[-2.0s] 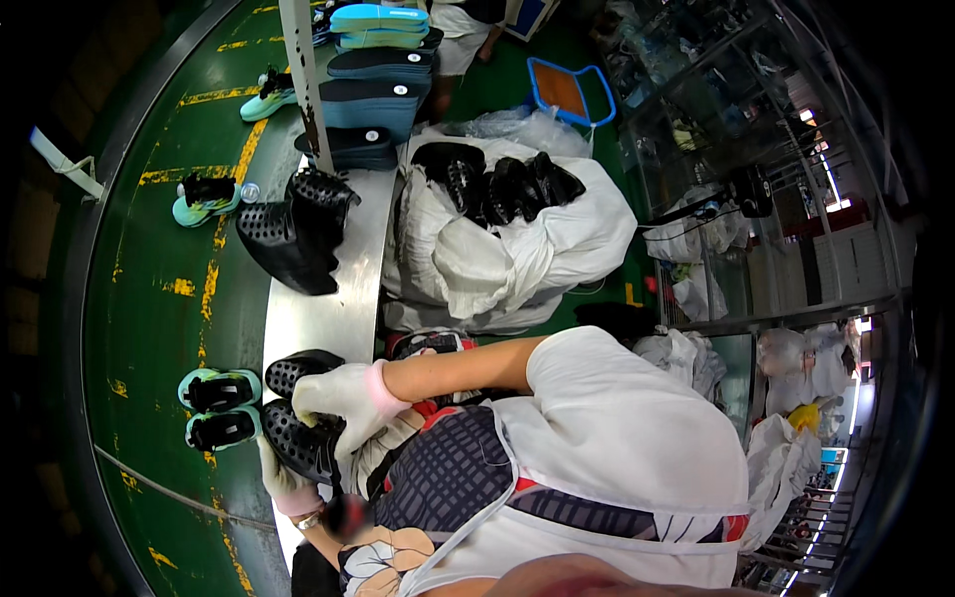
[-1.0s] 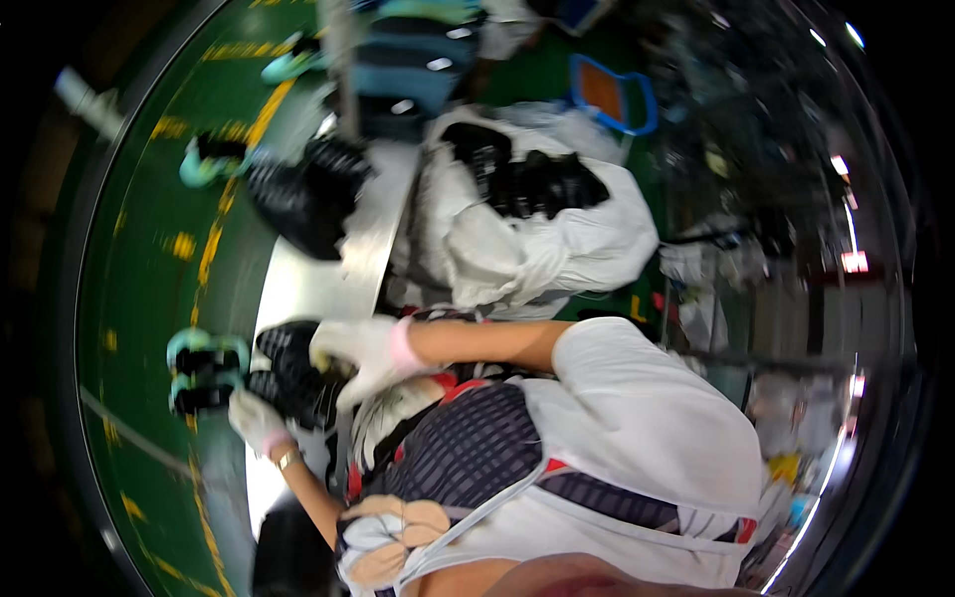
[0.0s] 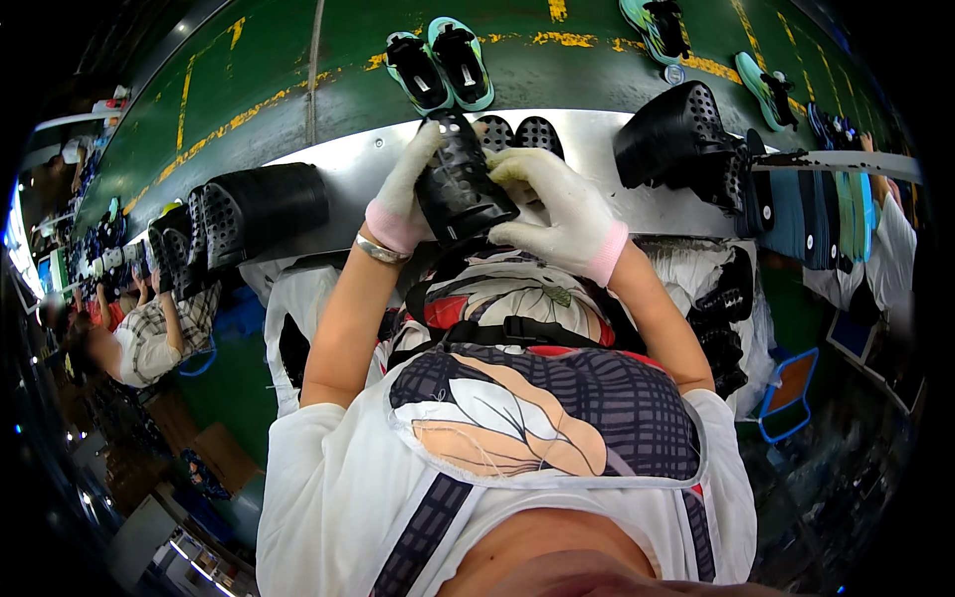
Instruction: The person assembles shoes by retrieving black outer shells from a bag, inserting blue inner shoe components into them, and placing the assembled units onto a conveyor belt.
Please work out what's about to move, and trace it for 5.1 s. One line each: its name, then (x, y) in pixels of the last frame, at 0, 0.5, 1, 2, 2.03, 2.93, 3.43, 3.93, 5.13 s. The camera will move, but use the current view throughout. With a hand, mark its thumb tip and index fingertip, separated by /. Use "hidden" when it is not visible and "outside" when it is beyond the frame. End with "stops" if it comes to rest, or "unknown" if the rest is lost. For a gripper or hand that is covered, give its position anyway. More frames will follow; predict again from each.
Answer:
mint green and black sneaker: (418, 72) (418, 72) (420, 70) (428, 83) (427, 84) (383, 60) (360, 60) stops
mint green and black sneaker: (461, 63) (461, 63) (461, 63) (461, 63) (461, 63) (461, 63) (461, 63) (461, 63) (428, 64)
black perforated shoe insert: (460, 176) (410, 137) (429, 81) hidden hidden hidden hidden hidden hidden
black perforated shoe insert: (539, 142) (539, 142) (539, 142) (539, 142) (539, 142) (539, 142) (567, 162) (504, 132) (435, 69)
left hand: (430, 120)/(479, 129) (385, 107)/(407, 100) (435, 125)/(429, 99) (459, 131)/(461, 131) (459, 132)/(461, 132) (389, 102)/(379, 80) (455, 165)/(452, 144) (469, 113)/(504, 109) (461, 116)/(454, 104)
right hand: (497, 234)/(500, 175) (439, 169)/(457, 158) (453, 85)/(474, 84) (427, 80)/(430, 82) (425, 79)/(429, 82) (579, 171)/(582, 164) (566, 213)/(570, 191) (551, 210)/(550, 170) (448, 77)/(476, 79)

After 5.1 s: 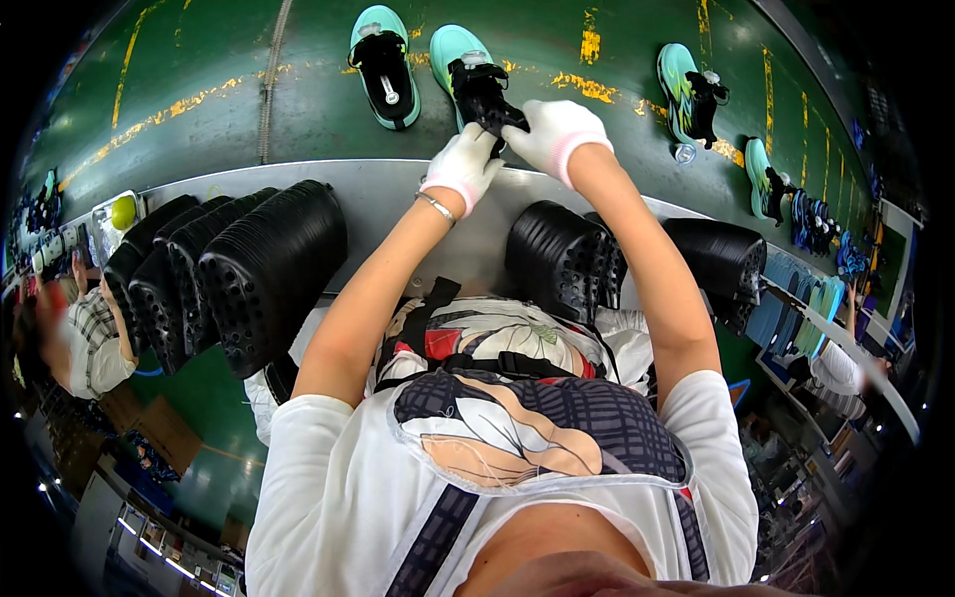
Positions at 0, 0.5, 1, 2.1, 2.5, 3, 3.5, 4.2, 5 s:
mint green and black sneaker: (467, 81) (464, 79) (467, 74) (403, 67) (410, 65) (427, 59) (439, 55) stops
mint green and black sneaker: (688, 94) (688, 94) (688, 94) (688, 94) (688, 94) (688, 94) (688, 94) (576, 116) (577, 111)
mint green and black sneaker: (764, 179) (764, 179) (764, 179) (749, 182) (703, 114) (634, 116) (606, 117) stops
left hand: (500, 162)/(492, 143) (492, 154)/(484, 154) (484, 164)/(472, 151) (431, 109)/(410, 91) (438, 111)/(418, 91) (454, 106)/(435, 81) (577, 104)/(574, 72) (577, 82)/(566, 58) (566, 75)/(542, 55)
right hand: (513, 132)/(534, 133) (467, 93)/(473, 102) (463, 87)/(462, 97) (753, 206)/(757, 204) (696, 116)/(694, 123) (616, 114)/(620, 118) (668, 227)/(672, 212) (680, 299)/(683, 286) (757, 304)/(767, 287)

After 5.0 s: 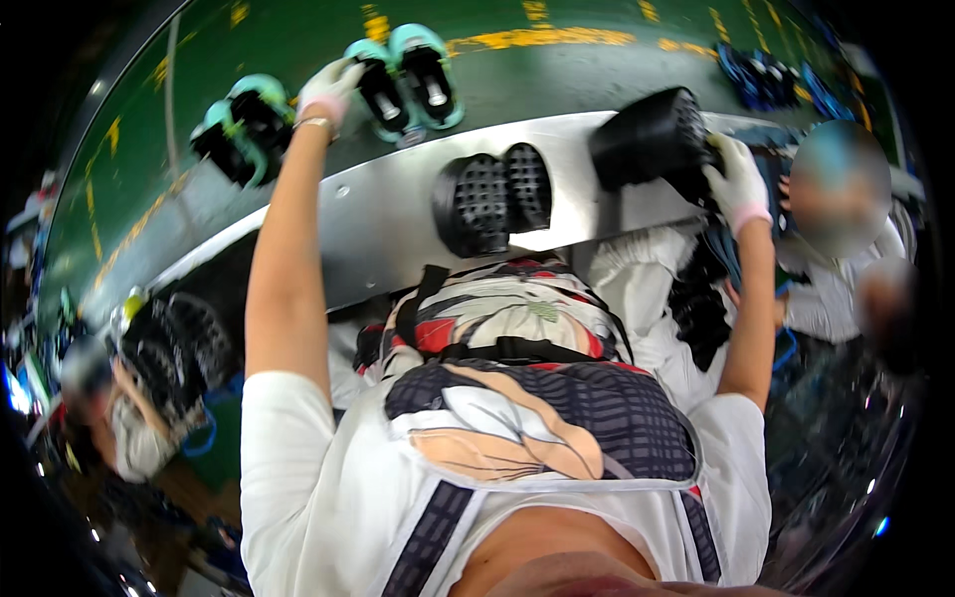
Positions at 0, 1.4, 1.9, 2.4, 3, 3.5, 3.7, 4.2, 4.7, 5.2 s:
mint green and black sneaker: (379, 91) (379, 91) (379, 91) (379, 91) (362, 86) (355, 87) (351, 85) (352, 86) (335, 83) (357, 83)
black perforated shoe insert: (689, 131) (731, 115) (432, 145) (388, 162) (384, 99) hidden hidden hidden hidden hidden
left hand: (361, 66)/(346, 62) (369, 165)/(365, 151) (393, 124)/(439, 96) (369, 145)/(393, 141) (409, 122)/(402, 110) (413, 125)/(405, 125) (416, 126)/(409, 124) (414, 127)/(408, 119) (357, 106)/(340, 96) (418, 211)/(408, 180)
right hand: (711, 165)/(712, 139) (728, 157)/(734, 127) (486, 186)/(473, 152) (410, 188)/(433, 166) (400, 99)/(430, 82) (394, 100)/(391, 94) (392, 96)/(384, 89) (377, 91)/(375, 85) (602, 147)/(602, 141) (566, 230)/(570, 203)

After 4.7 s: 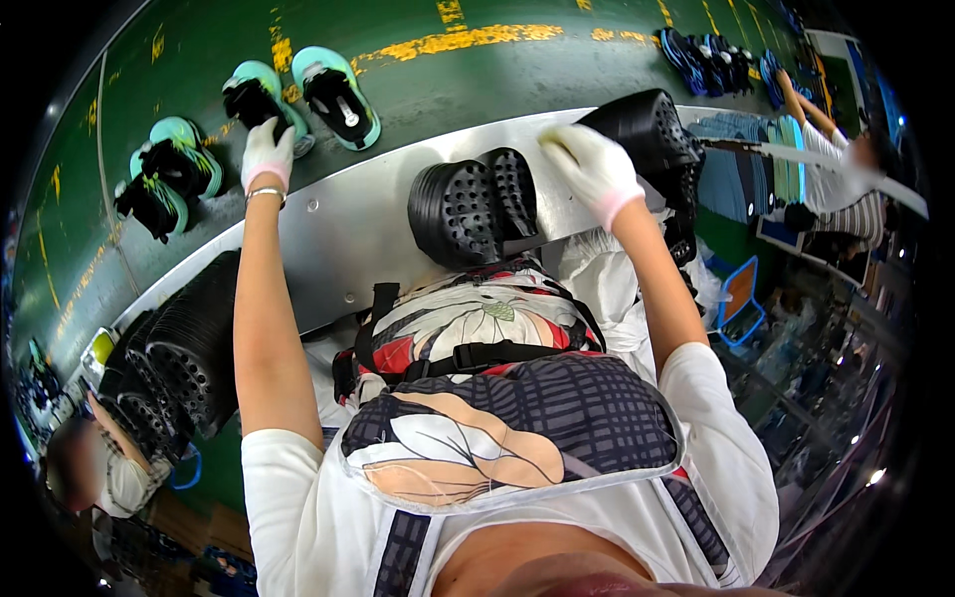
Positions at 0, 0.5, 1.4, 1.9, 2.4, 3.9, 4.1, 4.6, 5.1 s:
mint green and black sneaker: (266, 107) (238, 116) stops
black perforated shoe insert: (512, 191) (512, 191) (512, 191) (512, 191) (512, 191) (525, 179) (525, 179) (557, 173) (396, 191)
left hand: (293, 127)/(275, 118) (363, 229)/(350, 198) (365, 231)/(353, 194) stops
right hand: (547, 150)/(546, 143) (515, 237)/(517, 209) (503, 230)/(505, 206) (498, 226)/(501, 204) (506, 225)/(509, 203) (509, 220)/(514, 198) (511, 221)/(518, 201) (568, 217)/(585, 190) (453, 229)/(462, 190)

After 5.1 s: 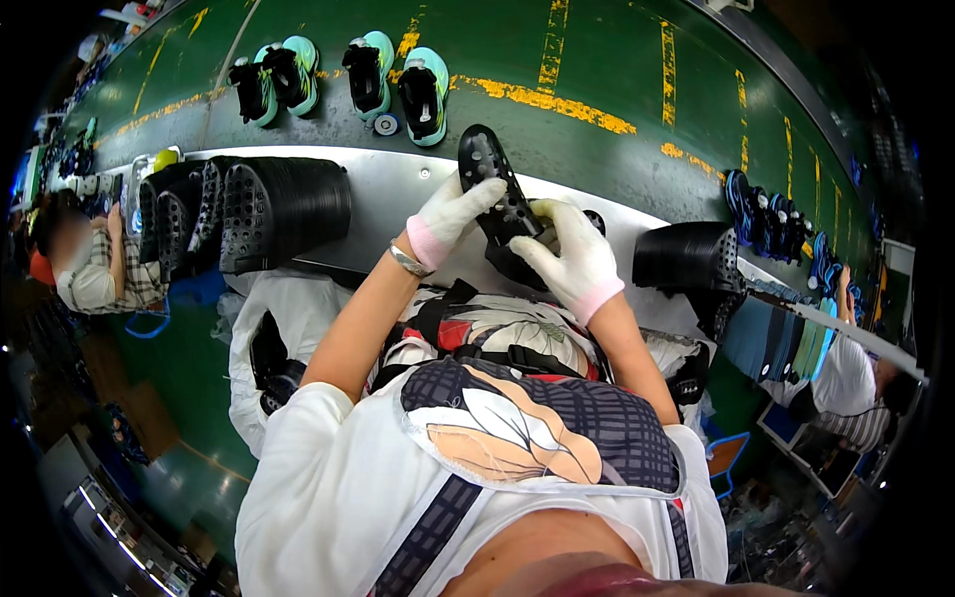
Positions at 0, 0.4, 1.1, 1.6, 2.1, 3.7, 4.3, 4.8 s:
mint green and black sneaker: (422, 96) (422, 96) (497, 104) (494, 102) (491, 106) (471, 81) stops
blue and black sneaker: (740, 206) (740, 206) (740, 206) (740, 206) (740, 206) (728, 208) (631, 121) (609, 119)
blue and black sneaker: (758, 218) (758, 218) (758, 218) (758, 218) (758, 218) (749, 224) (665, 156) (636, 140)
black perforated shoe insert: (494, 185) (503, 162) (528, 128) hidden hidden hidden hidden hidden
left hand: (496, 183)/(509, 179) (480, 152)/(484, 148) (527, 158)/(519, 141) (523, 147)/(512, 147) (519, 154)/(512, 155) (603, 262)/(611, 241) (617, 260)/(622, 246) (607, 248)/(614, 214)
right hand: (519, 245)/(539, 220) (510, 194)/(531, 194) (542, 137)/(564, 149) (495, 118)/(509, 121) (488, 114)/(493, 113) (743, 219)/(745, 214) (656, 133)/(661, 135) (616, 278)/(623, 255)

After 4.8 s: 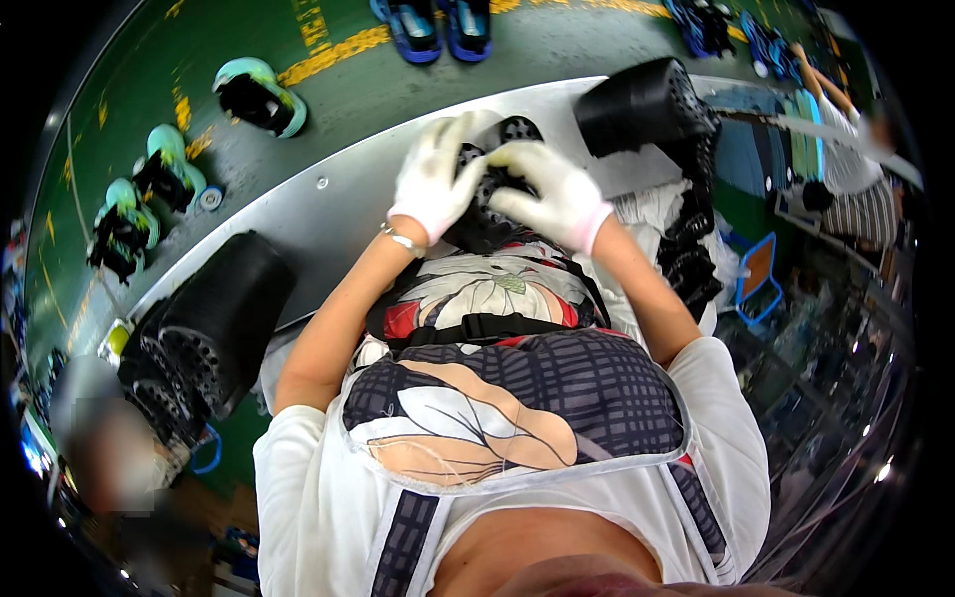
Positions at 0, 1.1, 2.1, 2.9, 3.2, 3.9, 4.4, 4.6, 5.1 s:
blue and black sneaker: (412, 25) (412, 25) (412, 25) (412, 25) (412, 25) (393, 18) (392, 19) stops
black perforated shoe insert: (683, 99) (683, 99) (684, 98) (504, 143) (457, 124) (426, 40) hidden hidden hidden
left hand: (479, 161)/(467, 119) (480, 145)/(447, 135) (463, 161)/(439, 147) (448, 94)/(492, 91) (426, 92)/(438, 91) (418, 65)/(411, 49) (427, 58)/(425, 54) (430, 61)/(426, 56) (428, 68)/(422, 63)
right hand: (500, 195)/(499, 160) (607, 154)/(611, 129) (697, 133)/(700, 113) (561, 175)/(555, 140) (487, 156)/(488, 113) (443, 45)/(469, 40) (402, 30)/(427, 22) (423, 34)/(428, 28) (411, 31)/(415, 31)

